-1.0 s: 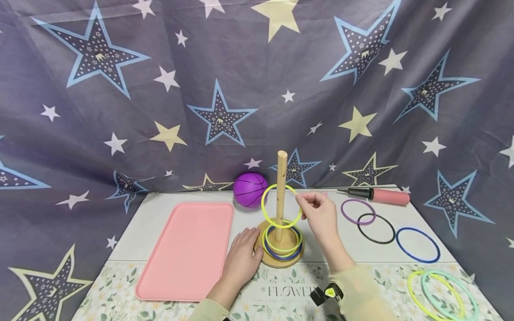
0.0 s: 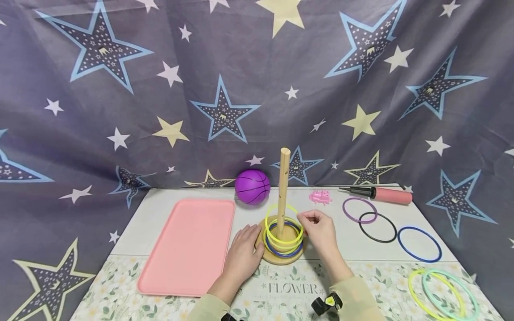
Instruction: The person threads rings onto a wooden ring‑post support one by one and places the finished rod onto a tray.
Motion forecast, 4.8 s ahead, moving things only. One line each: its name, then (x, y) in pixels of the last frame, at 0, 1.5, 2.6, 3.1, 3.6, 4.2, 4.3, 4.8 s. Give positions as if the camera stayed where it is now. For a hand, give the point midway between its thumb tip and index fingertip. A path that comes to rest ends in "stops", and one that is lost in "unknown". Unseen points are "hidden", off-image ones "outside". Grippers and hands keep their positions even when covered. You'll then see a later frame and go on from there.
right hand: (293, 216) (294, 224) (298, 220) (304, 218) (320, 219) (351, 222) (359, 223) (388, 232)

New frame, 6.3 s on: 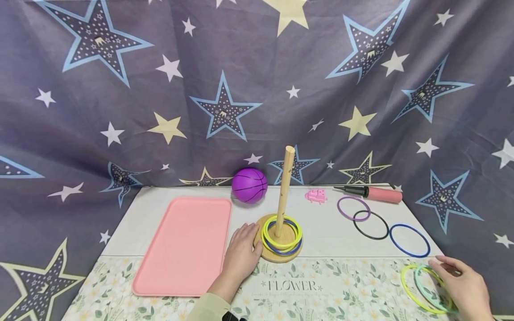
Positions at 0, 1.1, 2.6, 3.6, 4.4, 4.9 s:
mint green plastic ring: (439, 288) (430, 285) (354, 246) (337, 223) (333, 195) (331, 181)
yellow plastic ring: (427, 288) (424, 287) (355, 248) (346, 245) stops
right hand: (430, 261) (420, 267) (360, 237) (347, 215) (344, 188) (344, 175)

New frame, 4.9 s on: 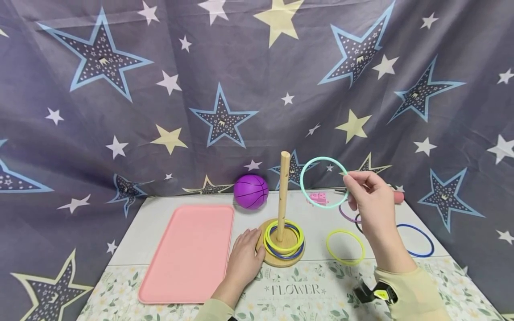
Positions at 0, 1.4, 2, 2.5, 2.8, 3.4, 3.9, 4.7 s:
mint green plastic ring: (324, 183) (290, 171) (286, 182) (285, 195) (284, 200) (284, 212) (284, 221) (284, 230)
right hand: (339, 176) (305, 165) (301, 177) (297, 189) (296, 194) (295, 206) (294, 214) (293, 223)

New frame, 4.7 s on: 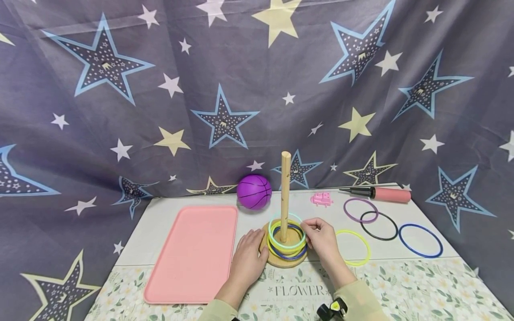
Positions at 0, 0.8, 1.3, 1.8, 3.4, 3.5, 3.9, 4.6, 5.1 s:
right hand: (296, 223) (297, 226) (297, 225) (308, 221) (355, 226) (356, 226) (358, 230) (357, 234) (355, 236)

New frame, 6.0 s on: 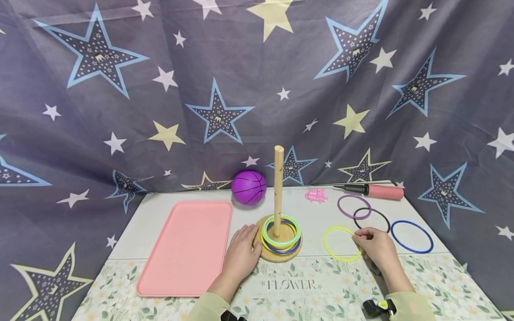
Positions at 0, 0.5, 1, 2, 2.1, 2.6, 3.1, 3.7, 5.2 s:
yellow plastic ring: (343, 244) (344, 245) (344, 242) (344, 237) (344, 236) (341, 227) (340, 214) (329, 203) (293, 173)
right hand: (348, 236) (349, 236) (347, 232) (349, 228) (349, 227) (346, 216) (345, 203) (334, 192) (304, 162)

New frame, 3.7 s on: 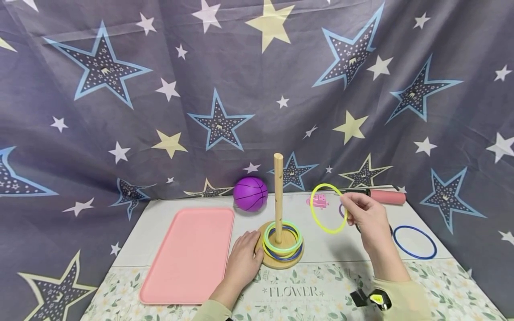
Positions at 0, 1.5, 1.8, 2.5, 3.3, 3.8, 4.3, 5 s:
yellow plastic ring: (329, 209) (292, 179) (285, 176) (281, 176) (283, 188) (285, 201) (286, 214) (284, 226)
right hand: (334, 198) (303, 168) (297, 165) (293, 167) (293, 179) (294, 192) (293, 204) (290, 214)

